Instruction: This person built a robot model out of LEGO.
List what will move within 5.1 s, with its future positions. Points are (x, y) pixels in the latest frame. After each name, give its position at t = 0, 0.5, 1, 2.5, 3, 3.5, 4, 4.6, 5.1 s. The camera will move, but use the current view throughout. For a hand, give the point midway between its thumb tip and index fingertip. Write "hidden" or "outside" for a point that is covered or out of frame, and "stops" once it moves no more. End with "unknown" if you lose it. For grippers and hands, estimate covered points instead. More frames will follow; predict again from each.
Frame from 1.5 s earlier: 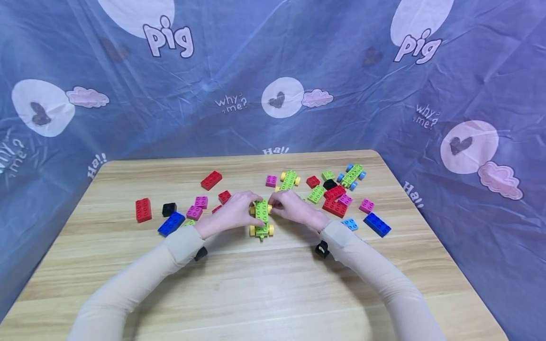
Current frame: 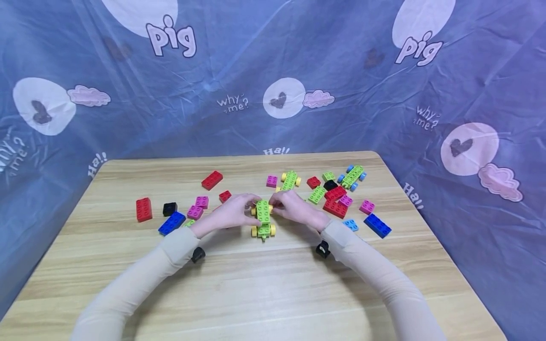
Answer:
left hand: (266, 213) (266, 213) (266, 213) (266, 213) (266, 213) (265, 212) (264, 211) (236, 190) (233, 195)

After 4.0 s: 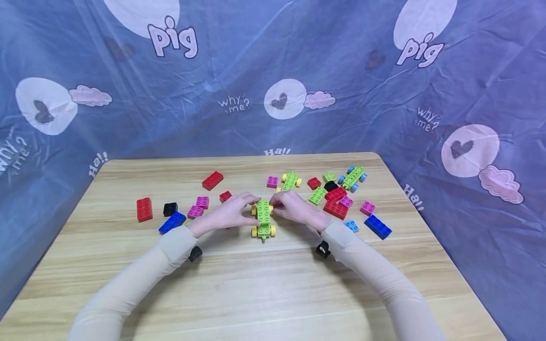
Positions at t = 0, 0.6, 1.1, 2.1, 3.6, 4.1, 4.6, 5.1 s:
small red square brick: (225, 197) (225, 197) (227, 197) (227, 196) (245, 196) (256, 200) (261, 204) (262, 202)
left hand: (264, 212) (236, 190) (234, 195) (233, 196) (252, 197) (262, 202) (268, 204) (268, 205)

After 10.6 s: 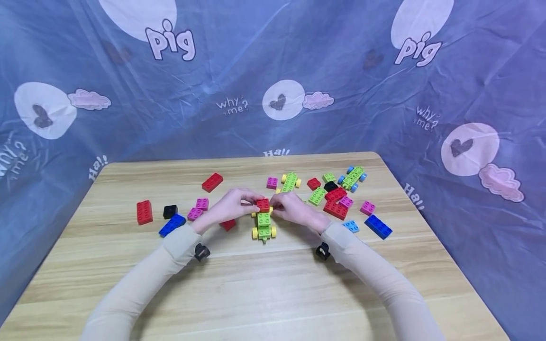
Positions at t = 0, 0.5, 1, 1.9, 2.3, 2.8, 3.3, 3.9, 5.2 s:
right hand: (275, 210) (275, 211) (275, 210) (275, 211) (275, 211) (276, 211) (278, 209) (292, 185) (297, 181)

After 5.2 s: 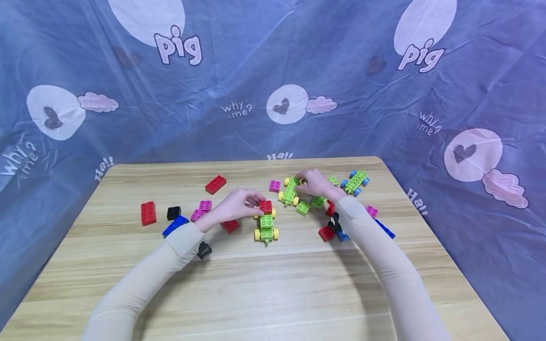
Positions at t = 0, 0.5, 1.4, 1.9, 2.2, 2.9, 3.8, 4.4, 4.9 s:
green toy car base with yellow wheels: (266, 228) (265, 226) (260, 218) (258, 215) (258, 213) (255, 208) (255, 204) stops
long lime green brick: (266, 219) (265, 216) (260, 210) (258, 206) (257, 203) (256, 199) (255, 196) stops
small red square brick: (265, 207) (265, 204) (259, 198) (257, 194) (257, 192) (255, 188) (254, 184) stops
green toy car base with yellow wheels: (291, 191) (290, 193) (288, 196) (287, 198) (287, 199) (284, 203) (283, 209) (281, 214) (280, 220)
left hand: (268, 208) (268, 206) (262, 199) (259, 195) (259, 193) (257, 187) (256, 184) stops
right hand: (300, 184) (298, 186) (296, 190) (295, 192) (294, 193) (292, 197) (289, 203) (288, 209) (287, 214)

